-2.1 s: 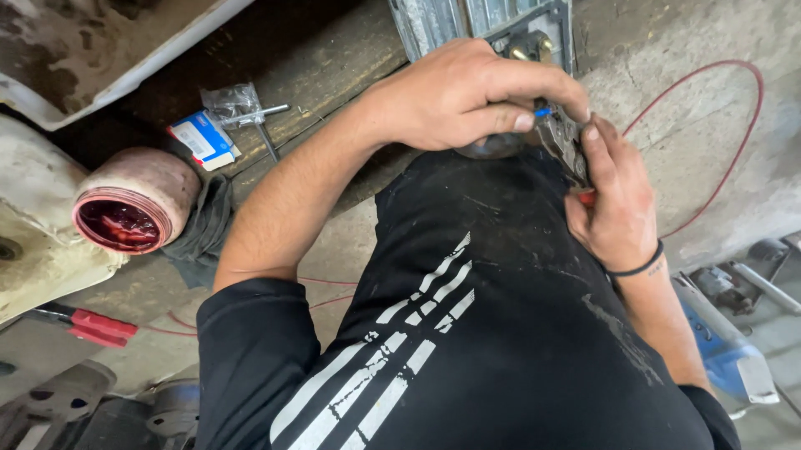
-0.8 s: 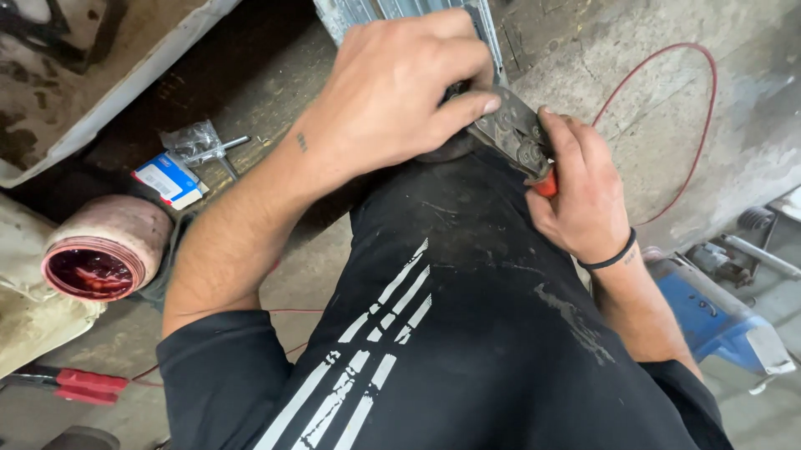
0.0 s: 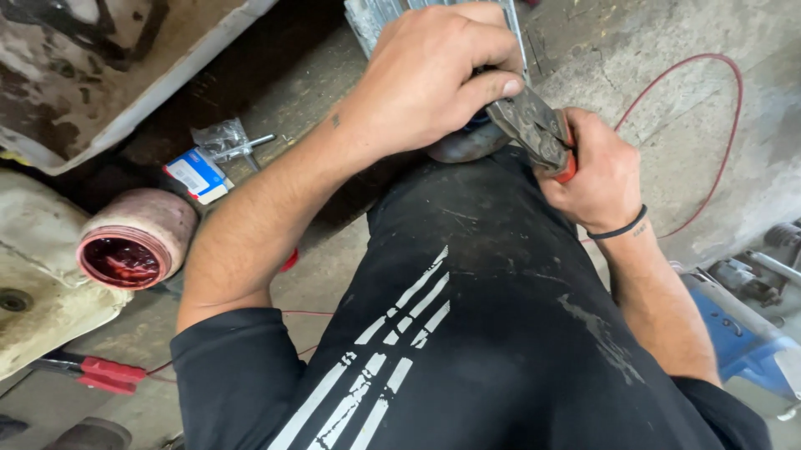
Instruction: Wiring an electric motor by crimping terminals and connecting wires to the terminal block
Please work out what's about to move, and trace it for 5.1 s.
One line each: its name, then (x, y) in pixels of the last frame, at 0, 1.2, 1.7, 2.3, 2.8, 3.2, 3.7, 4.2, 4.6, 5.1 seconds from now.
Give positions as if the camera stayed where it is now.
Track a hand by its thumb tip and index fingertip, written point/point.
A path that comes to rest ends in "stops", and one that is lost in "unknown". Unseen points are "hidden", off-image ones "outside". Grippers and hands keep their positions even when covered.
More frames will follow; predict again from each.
red-handled crimping pliers: (541, 138) (562, 131) (555, 120) (564, 114) (585, 63) (665, 140) (576, 131) (595, 123) (610, 140) (569, 140)
left hand: (520, 86)/(506, 83) (537, 141)/(532, 51) (530, 144)/(527, 82) (521, 136)/(522, 71) (557, 161)/(558, 66) (676, 175)/(634, 95) (571, 145)/(560, 130) (585, 154)/(564, 147) (602, 164)/(569, 157) (562, 170)/(547, 160)
right hand: (548, 158)/(558, 121) (572, 124)/(610, 140) (569, 127)/(606, 91) (592, 120)/(632, 120) (607, 135)/(639, 68) (688, 172)/(678, 128) (579, 148)/(597, 62) (580, 141)/(606, 73) (627, 181)/(602, 60) (577, 161)/(579, 88)

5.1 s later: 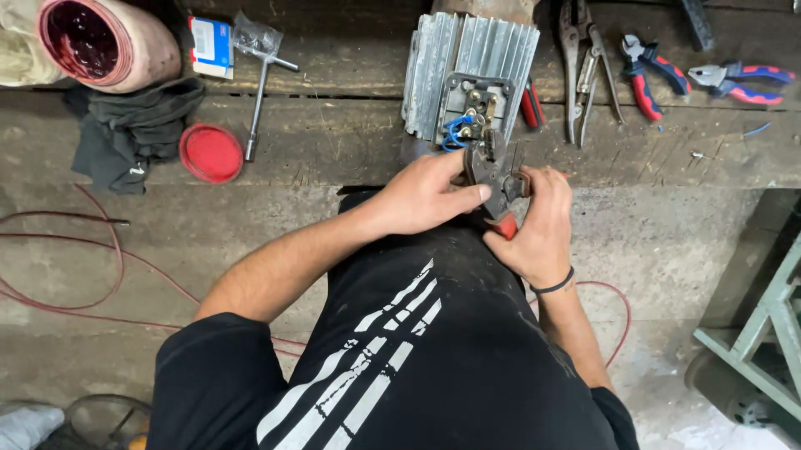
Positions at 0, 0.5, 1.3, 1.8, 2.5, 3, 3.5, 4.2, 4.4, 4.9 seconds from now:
red-handled crimping pliers: (501, 190) (497, 177) (497, 174) (494, 173) (495, 172) (485, 179) (478, 178) (525, 175) (530, 171) (606, 151)
blue wire with ring terminal: (456, 127) (468, 120) (474, 120) (467, 120) (445, 132) (441, 123) (437, 113) (439, 160) (434, 175) (402, 125)
left hand: (485, 190)/(480, 182) (458, 123)/(472, 111) (463, 117)/(474, 108) (454, 119)/(469, 100) (463, 172)/(477, 108) (451, 154)/(457, 109) (454, 149)/(468, 105) (435, 170)/(458, 124) (454, 167)/(471, 150) (420, 116)/(422, 121)
right hand: (496, 228)/(525, 166) (500, 217)/(526, 152) (497, 215)/(526, 156) (495, 213)/(522, 160) (492, 181)/(529, 164) (493, 189)/(518, 197) (499, 193)/(512, 198) (547, 175)/(566, 155) (548, 168)/(565, 147) (604, 165)/(630, 136)

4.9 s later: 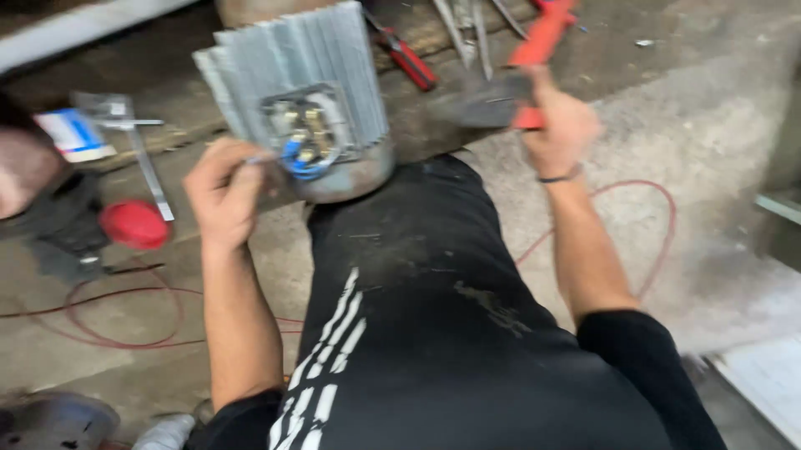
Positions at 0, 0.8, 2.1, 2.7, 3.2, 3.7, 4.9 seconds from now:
red-handled crimping pliers: (519, 90) (546, 61) stops
left hand: (256, 155)/(268, 154) (282, 119)/(289, 103) (286, 118)/(279, 114) (283, 128)/(270, 119) (280, 124)/(266, 118) (298, 123)/(296, 115) (300, 127)/(300, 117)
right hand: (525, 105)/(538, 66) (309, 125)/(305, 108) (746, 52)/(747, 78) outside outside (323, 129)/(320, 122) outside/(666, 18)

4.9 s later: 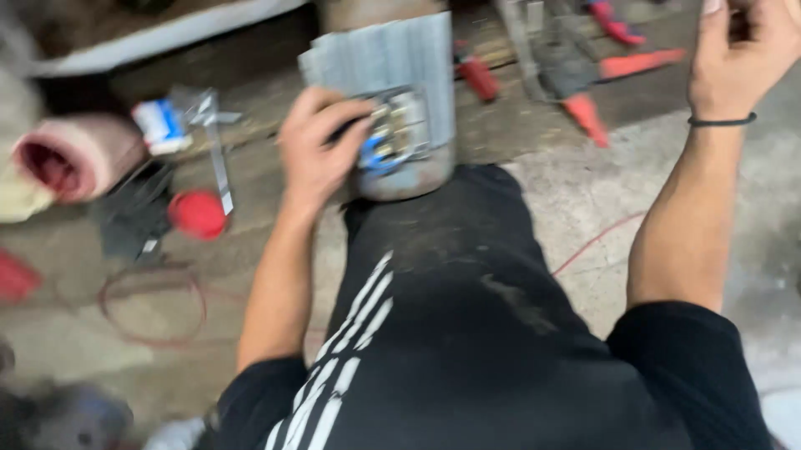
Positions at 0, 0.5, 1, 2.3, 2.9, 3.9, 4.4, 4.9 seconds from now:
left hand: (367, 116)/(368, 107) (346, 114)/(334, 103) (369, 110)/(361, 105) (380, 102)/(379, 92) (380, 103)/(376, 93) (378, 103)/(374, 95) (374, 104)/(373, 96) (372, 101)/(367, 89)

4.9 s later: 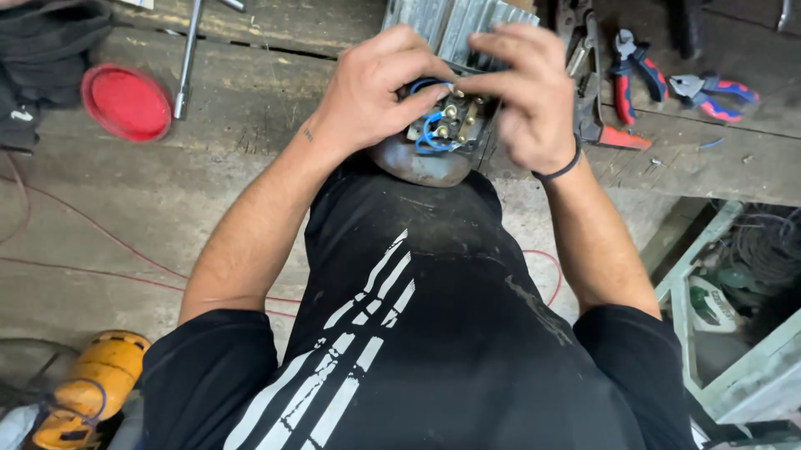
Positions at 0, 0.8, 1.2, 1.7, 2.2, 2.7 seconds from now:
left hand: (445, 88)/(446, 74) (440, 88)/(443, 76) (439, 90)/(441, 76) (432, 91)/(438, 81) (429, 91)/(442, 79) (444, 123)/(435, 75)
right hand: (518, 117)/(473, 85) (453, 86)/(488, 97) (450, 80)/(478, 98) (456, 96)/(464, 80) (463, 89)/(479, 103) (534, 139)/(541, 121)

